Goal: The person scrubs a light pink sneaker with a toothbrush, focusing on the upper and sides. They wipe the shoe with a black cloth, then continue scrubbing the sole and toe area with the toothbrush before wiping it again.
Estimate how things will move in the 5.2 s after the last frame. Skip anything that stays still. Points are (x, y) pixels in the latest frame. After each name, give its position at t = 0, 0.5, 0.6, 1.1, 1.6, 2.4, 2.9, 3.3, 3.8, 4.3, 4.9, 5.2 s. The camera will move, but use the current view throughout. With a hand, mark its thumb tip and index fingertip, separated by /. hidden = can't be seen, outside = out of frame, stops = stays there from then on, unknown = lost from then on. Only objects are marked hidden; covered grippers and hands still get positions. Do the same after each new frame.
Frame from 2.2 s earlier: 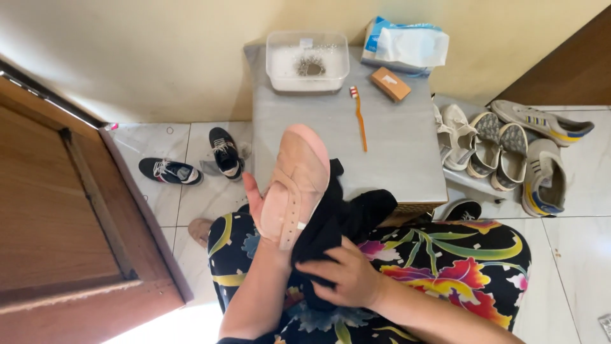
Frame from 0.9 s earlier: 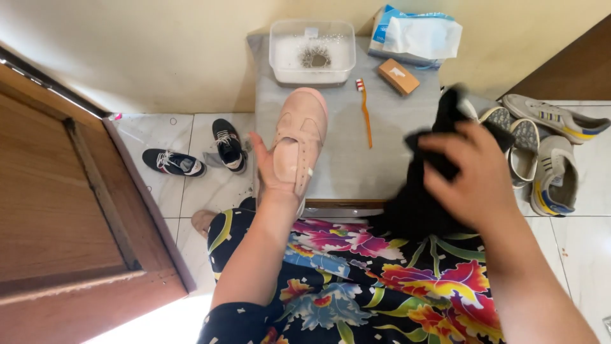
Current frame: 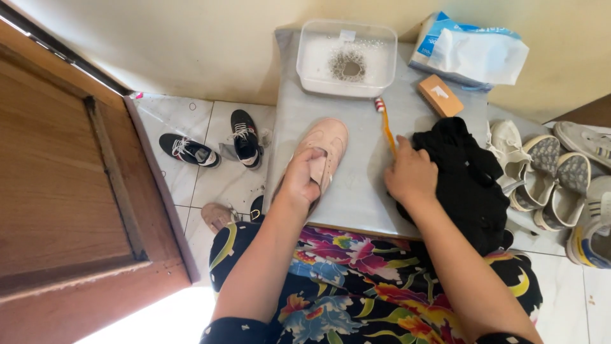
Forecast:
light pink sneaker with white stripes: (321, 161) (318, 160) (317, 160) (320, 161) (321, 161) (314, 179) (321, 177) (313, 148) (309, 147) (305, 153) stops
orange toothbrush: (388, 130) (397, 58) (378, 71) (372, 64) (370, 67) (398, 87) (392, 108) (355, 167) (335, 185) (337, 183) (343, 168) (342, 171)
left hand: (324, 148)/(325, 148) (326, 153)/(327, 147) (333, 147)/(326, 149) (334, 148)/(330, 149) (335, 148)/(334, 147) (300, 160)/(300, 141) (310, 211)/(294, 205) (285, 176)/(291, 179) (271, 177)/(278, 182) (267, 181)/(277, 187) (268, 182)/(279, 189) (267, 184)/(278, 192)
right hand: (391, 169)/(400, 141) (415, 80)/(419, 64) (402, 75)/(394, 73) (392, 71)/(391, 71) (392, 72)/(388, 71) (418, 104)/(414, 96) (403, 134)/(395, 122) (380, 189)/(371, 170) (368, 202)/(347, 187) (364, 198)/(353, 197) (374, 186)/(366, 182) (367, 187)/(358, 179)

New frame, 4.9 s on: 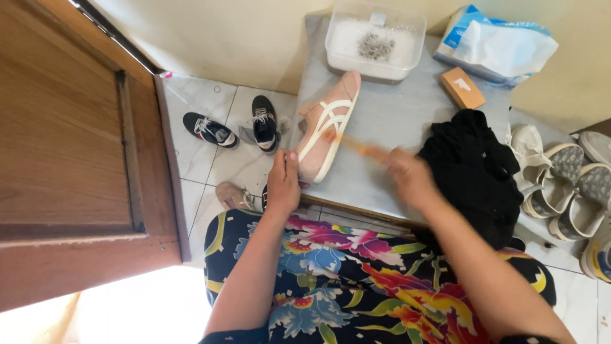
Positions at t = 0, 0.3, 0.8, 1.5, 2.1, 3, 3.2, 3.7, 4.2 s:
orange toothbrush: (361, 148) (360, 150) (355, 156) (360, 150) (349, 154) (343, 171) (366, 145) (336, 173) (366, 142)
left hand: (288, 151)/(297, 162) (287, 153)/(296, 164) (288, 153)/(294, 165) (293, 155)/(297, 165) (299, 157)/(298, 163) (283, 152)/(291, 159) stops
right hand: (389, 170)/(382, 164) (382, 169)/(375, 160) (377, 172)/(367, 168) (380, 166)/(369, 157) (377, 176)/(366, 173) (370, 185)/(354, 174) (390, 162)/(378, 149) (369, 188)/(351, 179) (392, 157)/(378, 144)

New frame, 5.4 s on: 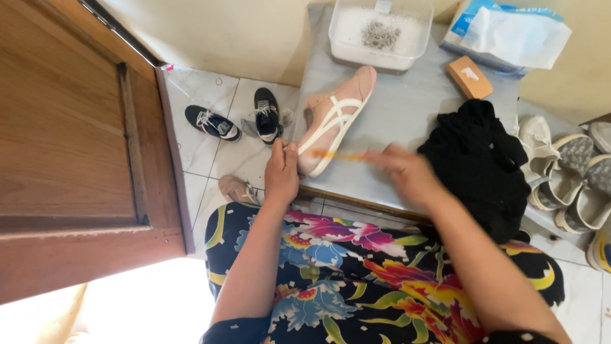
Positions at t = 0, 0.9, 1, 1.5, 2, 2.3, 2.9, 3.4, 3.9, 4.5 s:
light pink sneaker with white stripes: (333, 121) (328, 119) (332, 118) (335, 120) (341, 123) (346, 125) (343, 127) (329, 141) (321, 179) (349, 163)
orange toothbrush: (351, 157) (349, 147) (349, 150) (365, 148) (380, 144) (373, 151) (377, 143) (407, 121) (379, 147) (408, 34)
left hand: (288, 143)/(293, 150) (285, 142)/(293, 153) (289, 141)/(293, 151) (296, 139)/(303, 155) (315, 145)/(319, 159) (315, 147)/(320, 159) (311, 148)/(316, 160) (287, 138)/(306, 134) (345, 157)/(312, 114) (348, 150)/(357, 141)
right hand: (386, 166)/(365, 158) (376, 161)/(362, 156) (379, 164)/(362, 158) (386, 169)/(376, 162) (399, 170)/(392, 165) (401, 174)/(386, 163) (402, 166)/(389, 150) (423, 155)/(419, 134) (397, 172)/(388, 151) (434, 51)/(427, 43)

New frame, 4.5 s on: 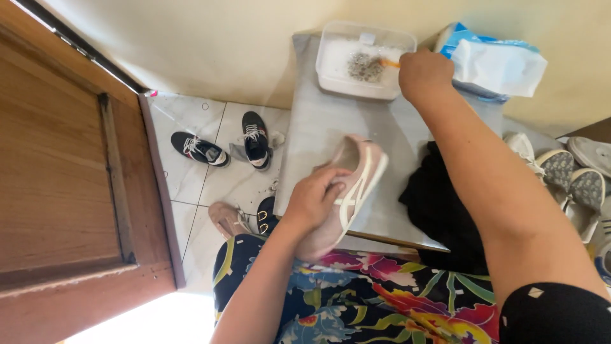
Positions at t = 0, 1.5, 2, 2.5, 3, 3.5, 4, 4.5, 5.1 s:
light pink sneaker with white stripes: (344, 198) (331, 183) (330, 185) (333, 185) (330, 186) (335, 187) (337, 186) (339, 187) (336, 196)
orange toothbrush: (393, 64) (361, 186) (381, 165) (355, 205) (380, 172) (359, 189) (379, 163) (365, 178) (372, 159)
left hand: (342, 184)/(351, 175) (314, 157)/(319, 158) (314, 157)/(320, 157) (316, 155)/(322, 157) (315, 156)/(322, 157) (320, 158)/(324, 159) (323, 160)/(326, 162) (327, 162)/(329, 165) (326, 185)/(315, 159)
right hand: (419, 81)/(412, 72) (392, 215)/(375, 201) (403, 195)/(391, 177) (379, 232)/(363, 216) (402, 200)/(390, 183) (384, 218)/(370, 201) (399, 189)/(388, 174) (389, 202)/(373, 184) (396, 184)/(381, 166)

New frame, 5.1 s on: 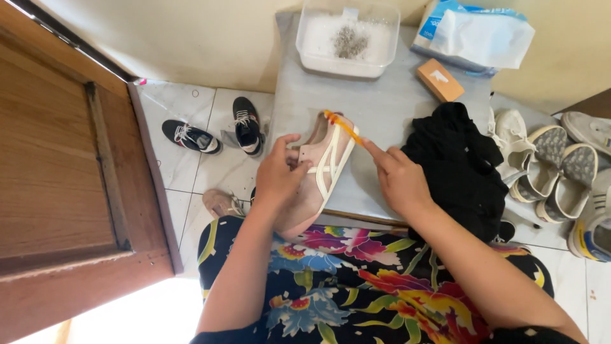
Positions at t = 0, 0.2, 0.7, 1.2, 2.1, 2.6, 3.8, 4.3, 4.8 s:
light pink sneaker with white stripes: (319, 175) (319, 176) (323, 177) (324, 171) (297, 169) stops
orange toothbrush: (356, 138) (341, 169) (359, 151) (361, 154) (351, 162) (345, 166) (347, 155) (336, 191) (344, 166)
left hand: (308, 165)/(298, 138) (311, 166)/(300, 147) (317, 170)/(310, 151) (314, 170)/(312, 151) (329, 152)/(324, 145) (324, 154)/(325, 132) (328, 152)/(334, 135) stops
right hand: (381, 162)/(365, 144) (366, 202)/(350, 180) (387, 176)/(374, 170) (393, 172)/(374, 157) (361, 191)/(354, 163) (353, 191)/(349, 165) (342, 180)/(349, 149) (331, 217)/(338, 186) (341, 191)/(349, 161)

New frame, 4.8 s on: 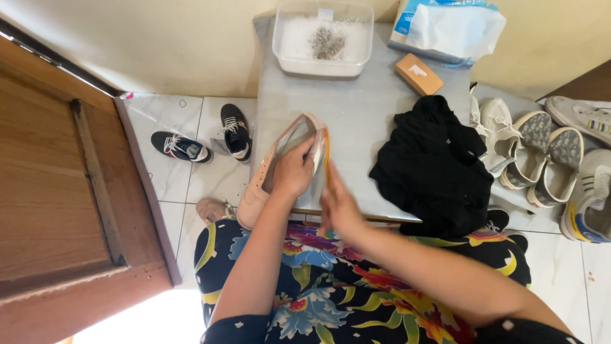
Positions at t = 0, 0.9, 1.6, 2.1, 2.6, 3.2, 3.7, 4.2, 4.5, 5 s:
light pink sneaker with white stripes: (280, 170) (279, 168) (278, 167) (279, 169) (281, 168) (311, 169) (303, 169) (298, 168) (303, 172) (294, 167)
orange toothbrush: (327, 166) (322, 160) (317, 163) (317, 157) (346, 140) (361, 146) (352, 153) (322, 191) (346, 160) (316, 204)
left hand: (310, 155)/(315, 138) (311, 150)/(312, 139) (311, 153)/(313, 138) (311, 153)/(311, 134) (310, 152)/(312, 141) (318, 163)/(312, 163) (309, 155)/(305, 156) (295, 143)/(295, 147) (302, 148)/(301, 153) (287, 142)/(287, 143)
right hand: (326, 191)/(332, 161) (321, 190)/(323, 158) (318, 195)/(321, 160) (324, 187)/(320, 154) (351, 178)/(352, 143) (360, 173)/(361, 150) (357, 175)/(352, 151) (334, 216)/(324, 189) (349, 187)/(342, 162) (334, 225)/(321, 205)

